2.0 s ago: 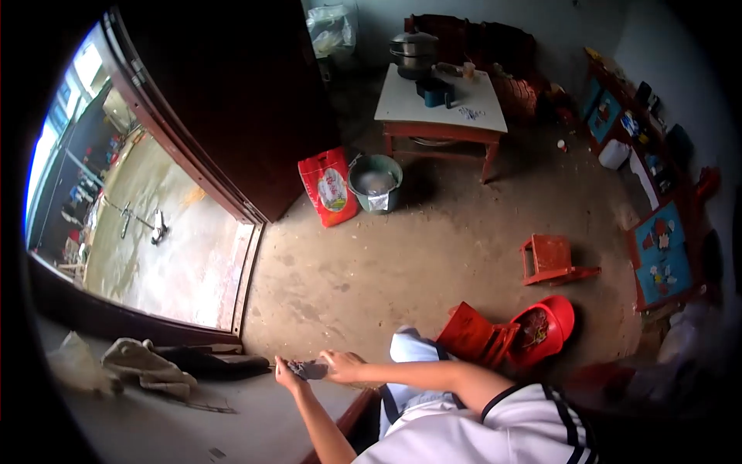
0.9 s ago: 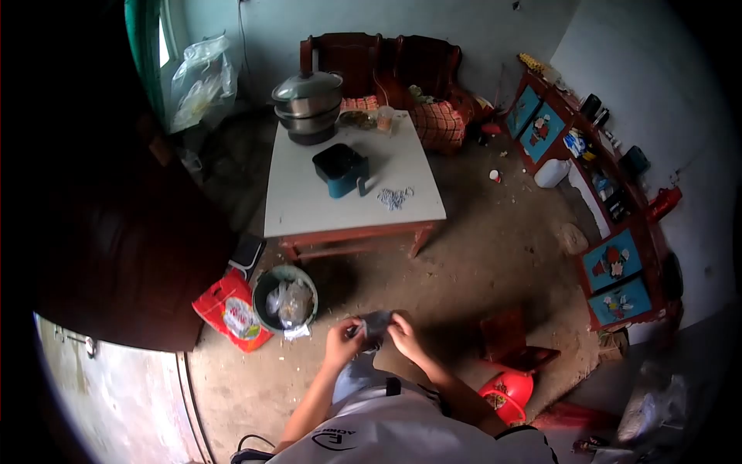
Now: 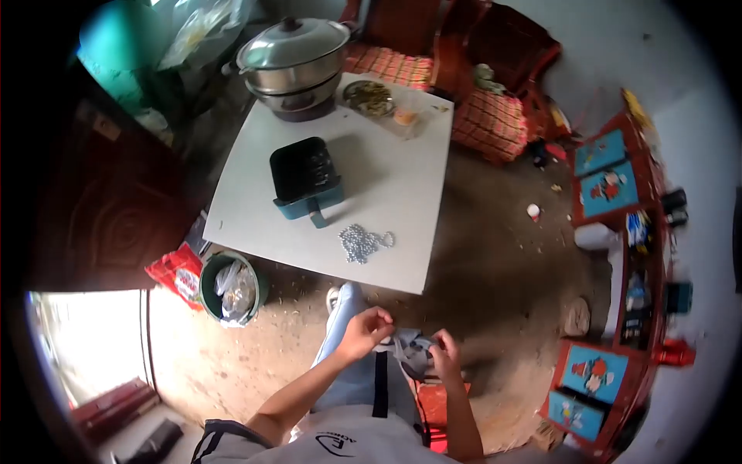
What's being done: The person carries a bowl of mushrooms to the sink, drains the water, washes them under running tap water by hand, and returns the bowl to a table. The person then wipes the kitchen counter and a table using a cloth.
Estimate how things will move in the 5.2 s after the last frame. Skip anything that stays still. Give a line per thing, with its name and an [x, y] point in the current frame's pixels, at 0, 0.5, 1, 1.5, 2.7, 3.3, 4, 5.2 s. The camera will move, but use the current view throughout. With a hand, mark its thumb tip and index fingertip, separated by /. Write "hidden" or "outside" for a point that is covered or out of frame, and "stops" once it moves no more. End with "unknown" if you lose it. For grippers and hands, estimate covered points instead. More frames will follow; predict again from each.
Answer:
gray-blue cloth: [410, 349] [407, 179] [406, 191] [413, 189] [445, 166] [442, 86] [434, 131] [431, 112]
left hand: [391, 328]/[389, 323] [331, 205]/[316, 206] [372, 226]/[366, 215] [375, 237]/[372, 226] [398, 230]/[380, 206] [409, 177]/[397, 166] [404, 132]/[400, 133] [449, 124]/[441, 116]
right hand: [431, 346]/[434, 344] [421, 194]/[417, 188] [400, 197]/[417, 179] [408, 190]/[419, 174] [443, 165]/[441, 157] [445, 81]/[444, 80] [428, 140]/[418, 131] [438, 115]/[432, 105]

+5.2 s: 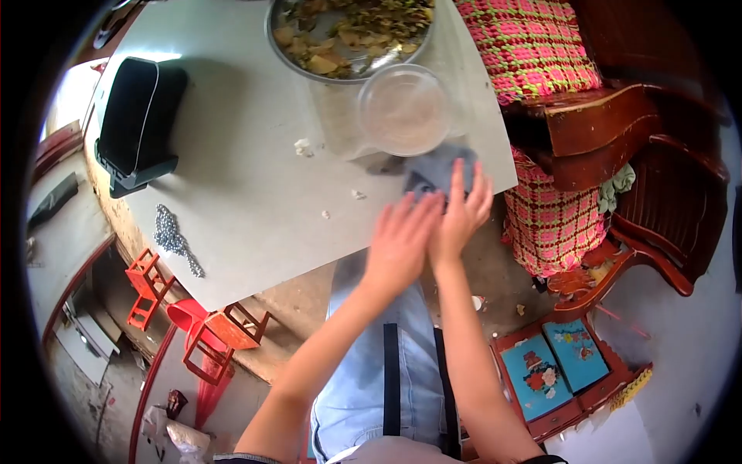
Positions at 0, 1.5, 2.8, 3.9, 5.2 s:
gray-blue cloth: [438, 172] [421, 210] [331, 86] [292, 129] [358, 199]
metal plate of vegetables: [350, 30] [350, 30] [272, 176] [221, 200] outside
plastic jar with orange label: [403, 110] [403, 110] [324, 273] [286, 300] [442, 79]
clear plastic tray: [377, 87] [377, 87] [296, 201] [256, 221] [385, 40]
left hand: [422, 238]/[433, 207] [306, 128]/[284, 106] [265, 266]/[250, 248] [240, 310]/[226, 275] [289, 156]/[287, 129]
right hand: [441, 192]/[459, 163] [456, 214]/[462, 203] [356, 85]/[352, 50] [294, 125]/[273, 113] [376, 204]/[378, 177]

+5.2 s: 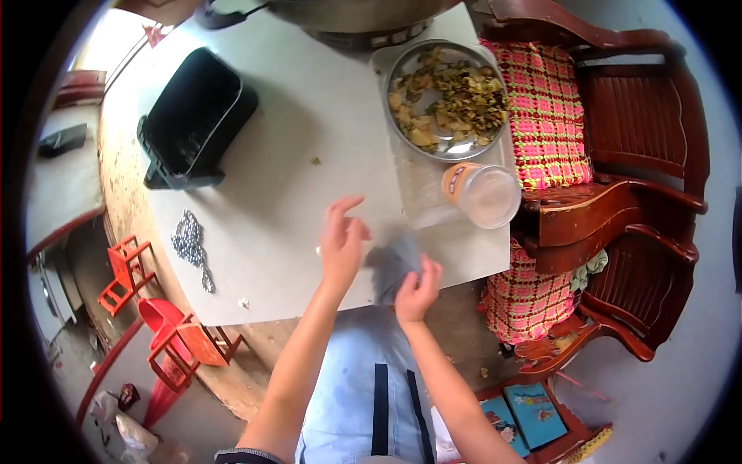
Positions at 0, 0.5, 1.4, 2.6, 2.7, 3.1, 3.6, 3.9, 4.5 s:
gray-blue cloth: [394, 266] [381, 239] [305, 236] [251, 286] [256, 281] [243, 258] [225, 272] [185, 284] [177, 332]
silver bead necklace: [190, 242] [190, 242] [190, 242] [190, 242] [190, 242] [193, 237] [148, 336] [166, 408] [158, 429]
left hand: [355, 222]/[359, 199] [382, 323]/[388, 315] [287, 323]/[295, 308] [236, 330]/[247, 334] [240, 319]/[245, 322] [179, 262]/[162, 256] [135, 348]/[125, 345] [159, 417]/[153, 411] [147, 450]/[140, 443]
right hand: [406, 272]/[415, 253] [371, 257]/[390, 232] [302, 232]/[314, 205] [252, 264]/[253, 244] [262, 259]/[261, 235] [251, 269]/[236, 246] [228, 280]/[219, 257] [191, 295]/[183, 278] [184, 317]/[179, 319]

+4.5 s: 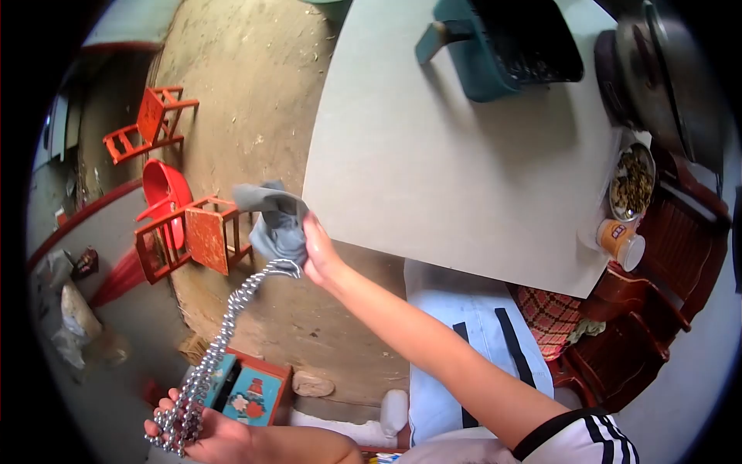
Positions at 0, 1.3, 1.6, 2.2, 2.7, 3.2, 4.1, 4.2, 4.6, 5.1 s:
gray-blue cloth: [276, 225] [527, 261] [518, 220] [438, 157] [455, 155] [456, 159] [434, 121] [448, 117] [533, 106] outside
silver bead necklace: [199, 389] [566, 216] stops
teal and black air fryer basket: [508, 44] [508, 44] [508, 44] [508, 44] [508, 44] [522, 45] [512, 213] [506, 218] stops
left hand: [167, 429]/[151, 412] [587, 276]/[598, 259] [506, 331]/[512, 317] [258, 333]/[257, 323] [243, 128]/[251, 125] [490, 38]/[473, 53] [481, 216]/[451, 201] [461, 218]/[451, 207] [463, 36]/[485, 38] outside
right hand: [308, 210]/[287, 208] [543, 285]/[531, 265] [504, 245]/[517, 225] [409, 170]/[439, 166] [418, 170]/[451, 168] [416, 173]/[446, 169] [395, 110]/[420, 122] [409, 101]/[434, 117] [512, 88]/[534, 112] outside

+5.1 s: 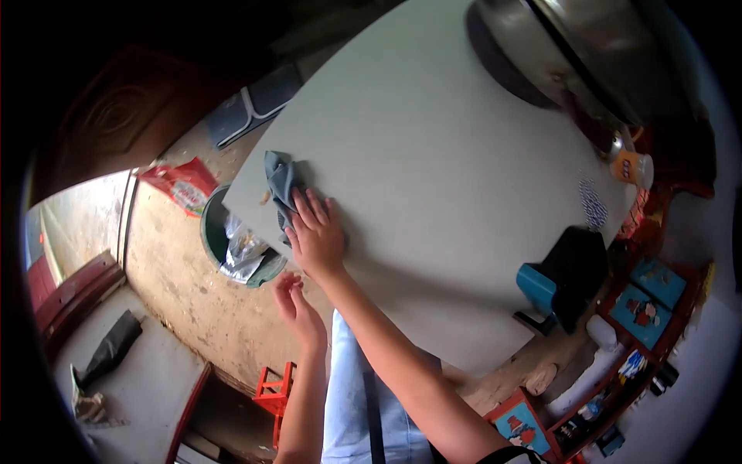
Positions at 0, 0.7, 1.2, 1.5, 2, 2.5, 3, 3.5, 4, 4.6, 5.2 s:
gray-blue cloth: [284, 188] [433, 224] [200, 203] [174, 255] [268, 238] [204, 206] [185, 264] [177, 293] [272, 367] [467, 325] [467, 256]
left hand: [298, 287]/[295, 275] [418, 260]/[416, 254] [227, 265]/[225, 266] [184, 303]/[181, 298] [270, 289]/[263, 277] [210, 255]/[205, 249] [191, 301]/[187, 293] [170, 329]/[164, 325] [268, 424]/[270, 426] [450, 352]/[459, 347] [456, 295]/[450, 269]
right hand: [287, 230]/[293, 210] [465, 207]/[491, 211] [204, 219]/[200, 202] [184, 252]/[182, 238] [292, 231]/[315, 215] [206, 217]/[211, 207] [200, 252]/[209, 263] [187, 287]/[188, 279] [324, 378]/[315, 364] [474, 331]/[498, 328] [477, 251]/[510, 245]

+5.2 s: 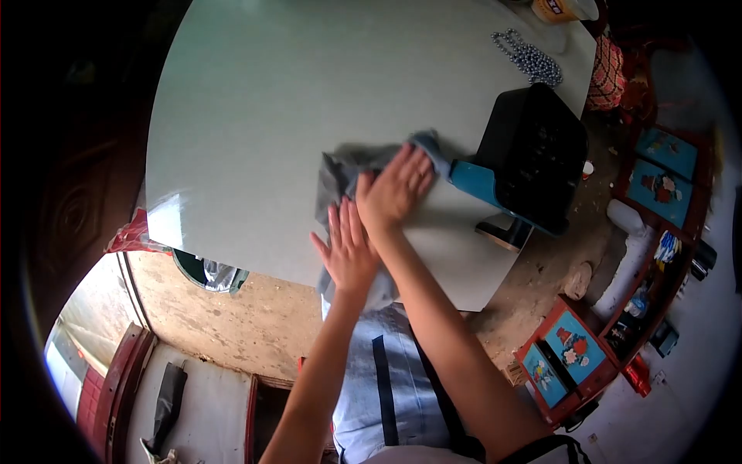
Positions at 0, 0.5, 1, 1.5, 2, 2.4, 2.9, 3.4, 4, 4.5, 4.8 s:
gray-blue cloth: [359, 180] [366, 196] [359, 158] [372, 222] [435, 213] [437, 231] [439, 248] [409, 209] [176, 237] [167, 316] [181, 332]
left hand: [371, 230]/[347, 203] [359, 231]/[344, 203] [367, 204]/[350, 172] [368, 276]/[360, 251] [418, 198]/[437, 161] [431, 213]/[437, 176] [431, 278]/[434, 248] [389, 234]/[398, 206] [172, 275]/[168, 270] [143, 359]/[139, 351] [164, 364]/[164, 361]
right hand: [370, 169]/[410, 144] [359, 222]/[396, 194] [364, 162]/[392, 148] [395, 248]/[411, 252] [436, 263]/[440, 275] [431, 284]/[435, 290] [432, 290]/[447, 266] [395, 230]/[419, 212] [169, 252]/[167, 246] [219, 300]/[216, 291] [246, 315]/[247, 312]

